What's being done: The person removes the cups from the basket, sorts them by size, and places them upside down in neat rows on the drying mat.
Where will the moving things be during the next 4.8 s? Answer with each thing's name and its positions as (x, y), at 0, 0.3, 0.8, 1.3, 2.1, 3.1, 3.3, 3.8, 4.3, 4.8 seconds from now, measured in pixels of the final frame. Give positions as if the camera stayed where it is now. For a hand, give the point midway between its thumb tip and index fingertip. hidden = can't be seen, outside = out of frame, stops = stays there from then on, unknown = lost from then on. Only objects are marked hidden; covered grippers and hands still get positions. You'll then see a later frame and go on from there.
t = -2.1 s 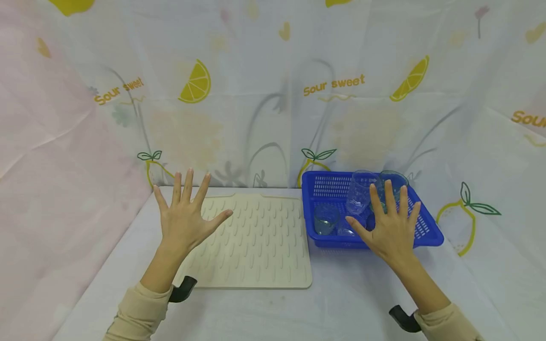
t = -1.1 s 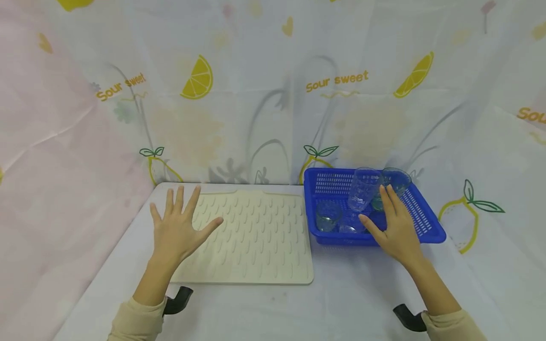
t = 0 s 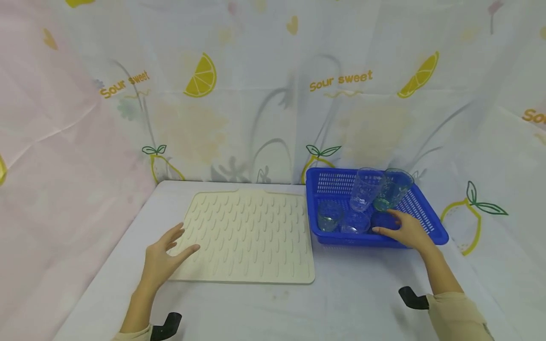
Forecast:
small smoky gray cup: (384, 224) (384, 223) (385, 217) (381, 202) (337, 206) (294, 223) stops
left hand: (185, 236) (197, 231) (206, 226) (217, 224) (259, 216) (289, 222) (289, 223) (288, 221) (286, 221) (279, 221)
right hand: (378, 220) (380, 223) (383, 211) (380, 196) (333, 202) (292, 221) (292, 221) (286, 235) (284, 239) (299, 230)

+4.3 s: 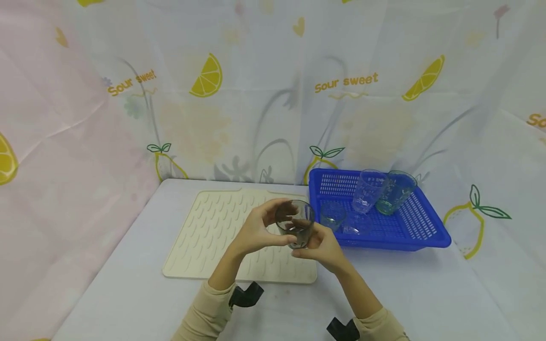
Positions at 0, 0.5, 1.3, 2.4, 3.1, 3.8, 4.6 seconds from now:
small smoky gray cup: (295, 223) (298, 221) (303, 221) (301, 213) (297, 210) (288, 208) (261, 199)
left hand: (290, 220) (283, 220) (287, 227) (258, 236) (191, 255) (172, 269) unknown
right hand: (288, 239) (302, 229) (310, 215) (303, 208) (299, 205) (289, 202) (258, 193)

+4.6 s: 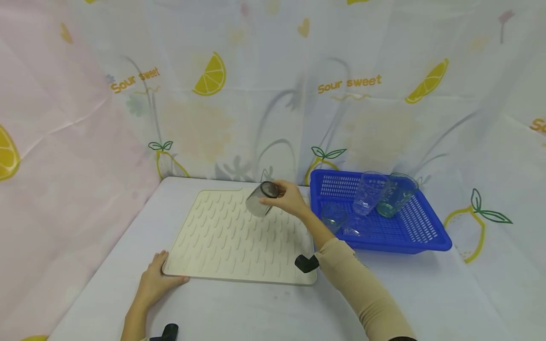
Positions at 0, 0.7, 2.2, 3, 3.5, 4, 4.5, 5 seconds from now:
small smoky gray cup: (262, 199) (239, 198) (224, 209) stops
right hand: (259, 193) (233, 192) (217, 201) (218, 202) (220, 201) (224, 200) (234, 194) (253, 194)

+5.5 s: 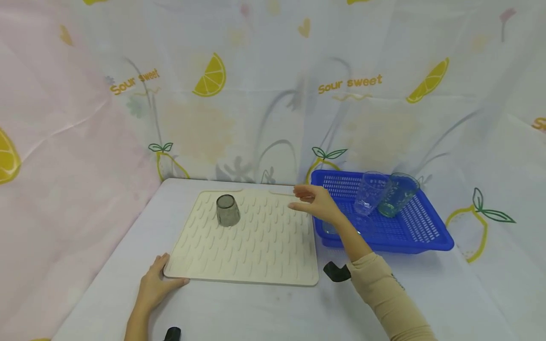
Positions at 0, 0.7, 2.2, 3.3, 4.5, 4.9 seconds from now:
small clear cup: (360, 225) (360, 225) (359, 224) (364, 213) (335, 210) (321, 212)
left hand: (171, 269) (171, 269) (170, 270) (171, 269) (237, 223) (265, 217)
right hand: (288, 198) (324, 205) (354, 224) (362, 207) (332, 205) (314, 209)

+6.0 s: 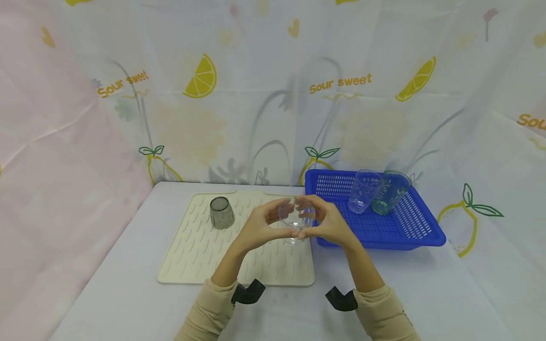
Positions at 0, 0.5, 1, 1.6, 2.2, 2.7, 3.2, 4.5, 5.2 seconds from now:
small clear cup: (296, 219) (294, 219) (295, 217) (299, 216) (296, 221) (299, 219) (300, 214) (295, 213) (281, 207)
left hand: (290, 217) (289, 214) (287, 212) (280, 214) (283, 231) (281, 230) (246, 245) (167, 276) unknown
right hand: (291, 216) (291, 219) (284, 238) (302, 218) (303, 216) (304, 213) (304, 206) (299, 206) (281, 202)

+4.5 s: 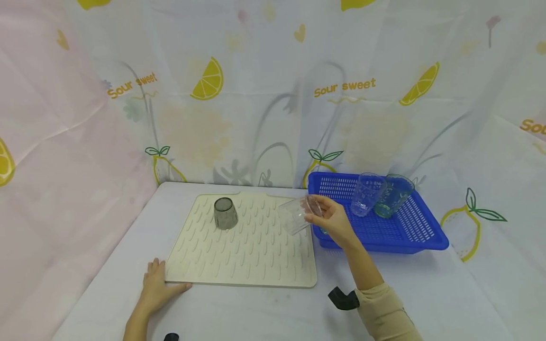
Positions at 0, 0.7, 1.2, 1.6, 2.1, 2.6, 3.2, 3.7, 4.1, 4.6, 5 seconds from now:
small clear cup: (299, 214) (285, 208) (274, 205) (267, 204) (262, 206) (259, 210) stops
right hand: (302, 207) (284, 203) (273, 200) (264, 198) (257, 199) (253, 203) (251, 207) (252, 210) (255, 214) (259, 213) (267, 206)

